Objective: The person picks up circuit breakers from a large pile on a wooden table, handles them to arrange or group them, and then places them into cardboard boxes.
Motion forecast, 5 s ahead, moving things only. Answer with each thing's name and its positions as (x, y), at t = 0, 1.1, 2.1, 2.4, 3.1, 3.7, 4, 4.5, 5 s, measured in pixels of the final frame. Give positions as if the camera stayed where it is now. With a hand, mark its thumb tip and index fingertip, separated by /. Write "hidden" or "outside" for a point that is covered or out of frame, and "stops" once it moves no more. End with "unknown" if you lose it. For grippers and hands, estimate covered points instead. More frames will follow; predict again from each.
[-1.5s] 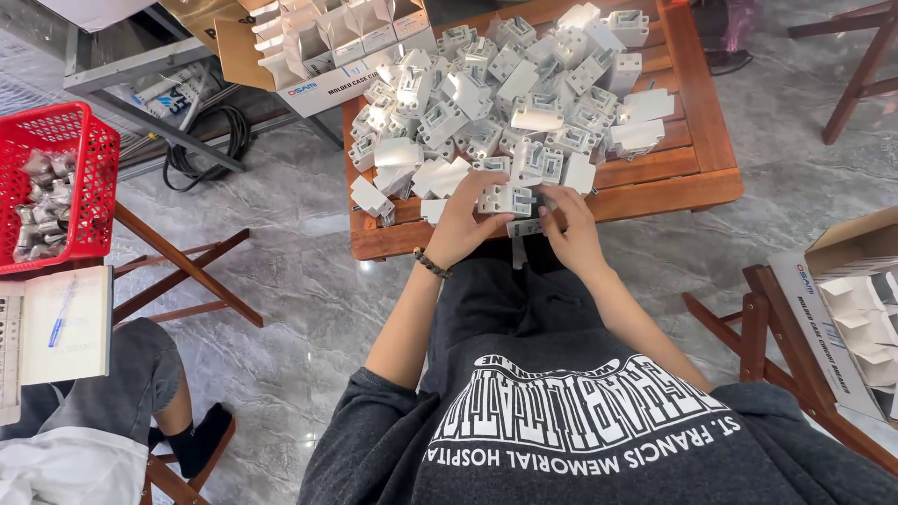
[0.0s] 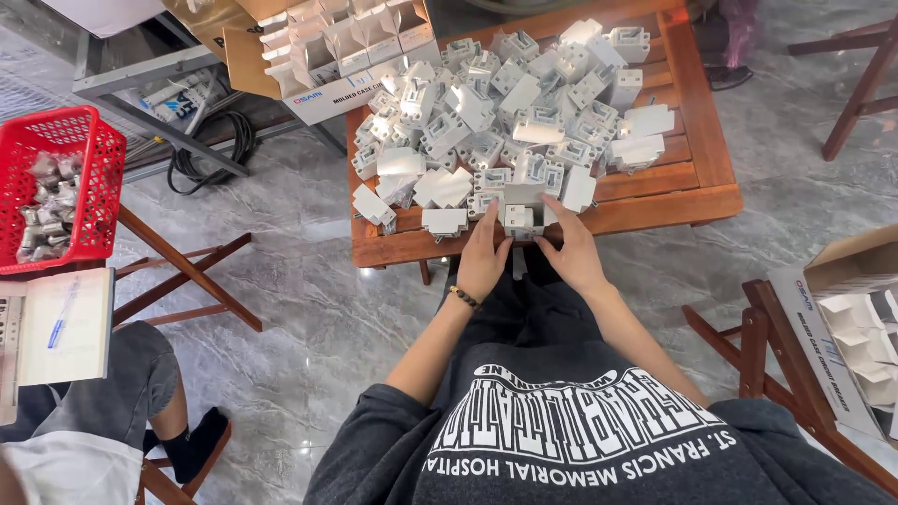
small clear plastic bag of screws: hidden (565, 213) (535, 191) (537, 190) (528, 189) (534, 178) (531, 182) (528, 207) (529, 204)
left hand: (508, 236)/(495, 197) (404, 190)/(399, 192) (525, 205)/(521, 173) (532, 219)/(521, 181) (523, 209)/(507, 182) (526, 207)/(525, 187) (528, 209)/(527, 184) (528, 211)/(531, 202) (516, 203)/(519, 190)
right hand: (535, 235)/(542, 193) (560, 216)/(560, 200) (549, 212)/(560, 192) (547, 211)/(563, 184) (537, 210)/(552, 191) (542, 209)/(555, 193) (540, 208)/(554, 186) (530, 211)/(538, 199) (538, 210)/(538, 200)

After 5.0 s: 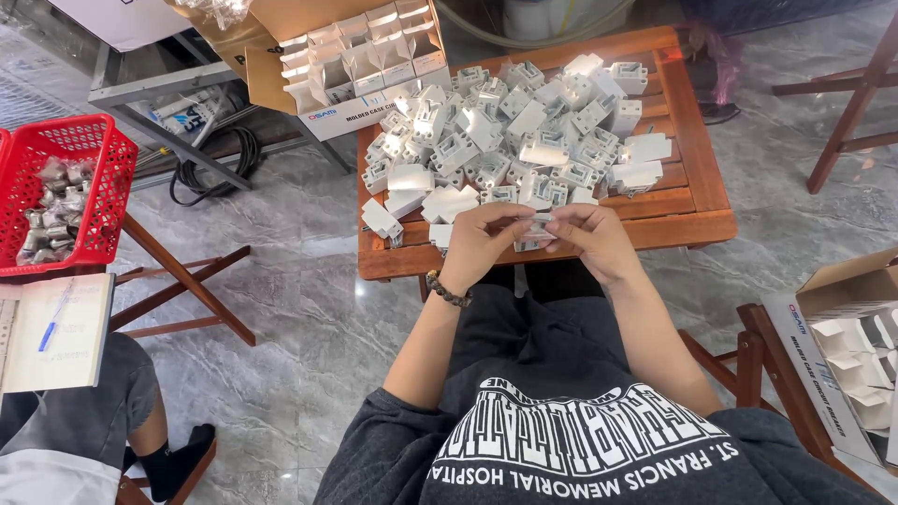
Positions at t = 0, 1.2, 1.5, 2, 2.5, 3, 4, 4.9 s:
small white cardboard box: (530, 240) (530, 240) (542, 235) (545, 227) (529, 229) stops
left hand: (527, 220)/(530, 208) (526, 216)/(531, 210) (536, 225)/(539, 220) (541, 234)/(544, 228) (508, 219)/(502, 199) (515, 227)/(530, 210) (518, 236)/(529, 224) (523, 244)/(518, 213)
right hand: (547, 228)/(547, 218) (551, 219)/(561, 204) (551, 222)/(559, 212) (554, 223)/(558, 215) (548, 217)/(553, 203) (551, 218)/(544, 209) (546, 229)/(544, 223) (543, 254)/(552, 233)

